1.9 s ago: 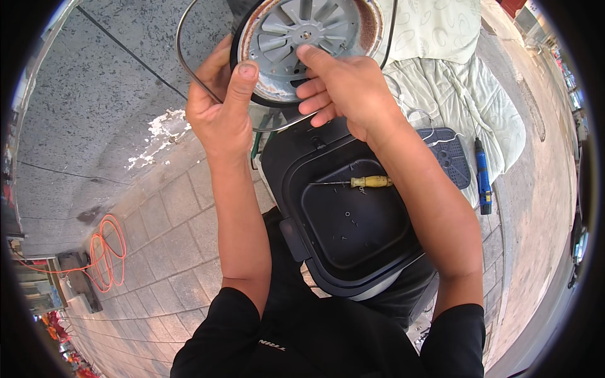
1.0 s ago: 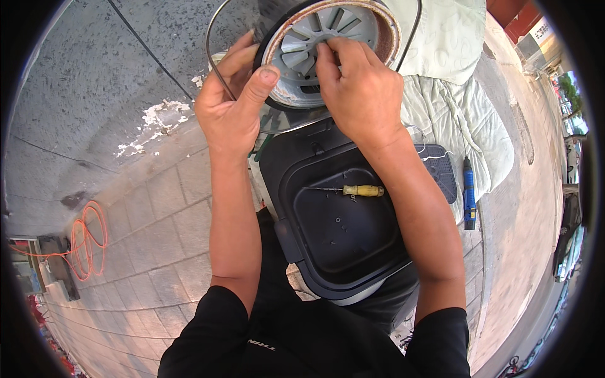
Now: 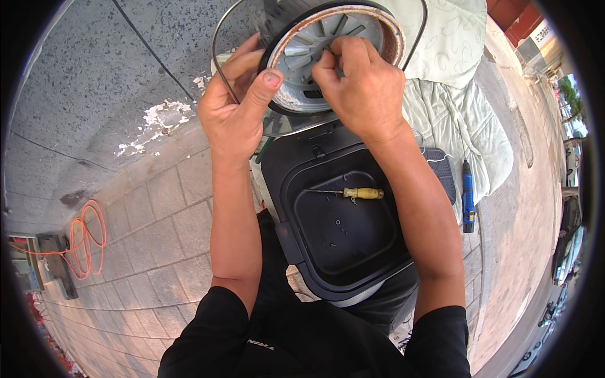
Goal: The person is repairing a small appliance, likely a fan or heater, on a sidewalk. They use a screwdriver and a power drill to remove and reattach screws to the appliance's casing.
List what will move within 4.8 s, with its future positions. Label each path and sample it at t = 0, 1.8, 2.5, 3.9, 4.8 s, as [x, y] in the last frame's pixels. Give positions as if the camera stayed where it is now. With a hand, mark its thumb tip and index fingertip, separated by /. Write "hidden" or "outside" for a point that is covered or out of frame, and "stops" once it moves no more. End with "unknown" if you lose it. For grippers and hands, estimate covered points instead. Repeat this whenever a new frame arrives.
glass appliance lid with round metal fan housing: [327, 51] [332, 86] [323, 52] [342, 104] [324, 68]
yellow-handled screwdriver: [354, 193] [354, 193] [354, 193] [347, 194] [340, 185]
small metal washer: [337, 222] hidden [325, 46] hidden hidden
left hand: [276, 75]/[264, 52] [282, 64]/[271, 38] [288, 70]/[275, 47] [297, 59]/[290, 35] [290, 65]/[285, 39]
right hand: [331, 55]/[342, 53] [345, 229]/[346, 218] [338, 51]/[342, 43] [370, 198]/[369, 197] [364, 202]/[360, 195]

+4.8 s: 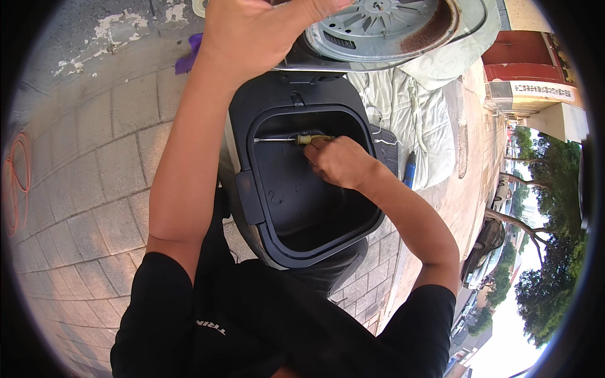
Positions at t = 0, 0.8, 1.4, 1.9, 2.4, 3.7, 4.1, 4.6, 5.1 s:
glass appliance lid with round metal fan housing: [380, 21] [382, 5] stops
left hand: outside [324, 3]/outside [330, 4]/outside stops
right hand: [317, 163]/[315, 155] [368, 17]/[382, 21] [367, 18]/[382, 18] [369, 14]/[381, 19] [368, 18]/[385, 15] [370, 27]/[368, 26] [380, 15]/[374, 12] [372, 19]/[378, 19] [367, 18]/[381, 16]

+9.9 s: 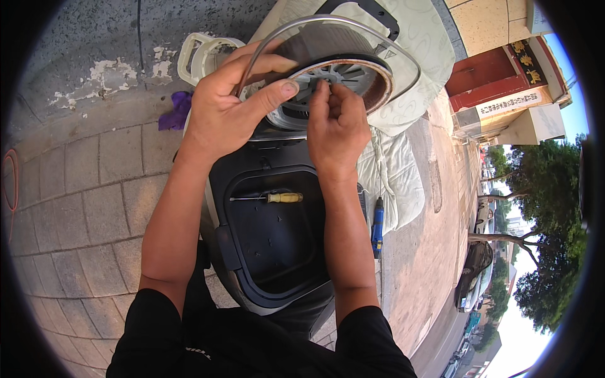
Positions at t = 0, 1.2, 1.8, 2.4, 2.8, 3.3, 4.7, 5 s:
right hand: [320, 88]/[333, 88] [320, 89]/[333, 85] [324, 103]/[334, 88] [328, 105]/[329, 91] [319, 92]/[327, 89] [320, 86]/[330, 92] [313, 83]/[321, 90] [310, 86]/[322, 88]

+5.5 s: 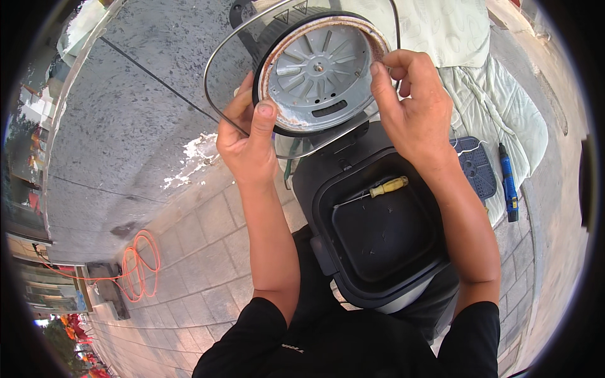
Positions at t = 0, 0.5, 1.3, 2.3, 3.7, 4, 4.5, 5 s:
left hand: [265, 106]/[250, 88] [264, 105]/[254, 84] [240, 112]/[248, 91] [254, 114]/[224, 102] [259, 112]/[239, 99] [257, 113]/[241, 98] [250, 118]/[243, 99] [252, 111]/[237, 99]
right hand: [375, 73]/[389, 64] [395, 61]/[385, 59] [400, 60]/[385, 65] [394, 63]/[378, 70] [373, 58]/[375, 70] [377, 59]/[377, 70] stops

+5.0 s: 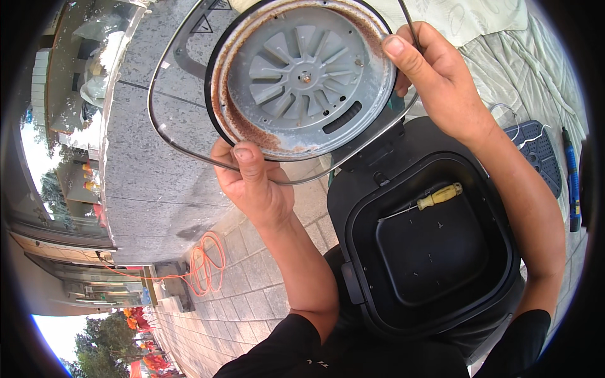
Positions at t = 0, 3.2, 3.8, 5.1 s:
glass appliance lid with round metal fan housing: [302, 77] [301, 72] [292, 70] [309, 78]
blue electric screwdriver: [571, 180] [571, 180] [573, 173] [564, 252]
left hand: [238, 151]/[236, 131] [248, 113]/[242, 98] [228, 121]/[225, 102] [245, 115]/[239, 96]
right hand: [386, 45]/[392, 57] [565, 205]/[563, 202] [570, 205]/[573, 201] [573, 249]/[559, 221]

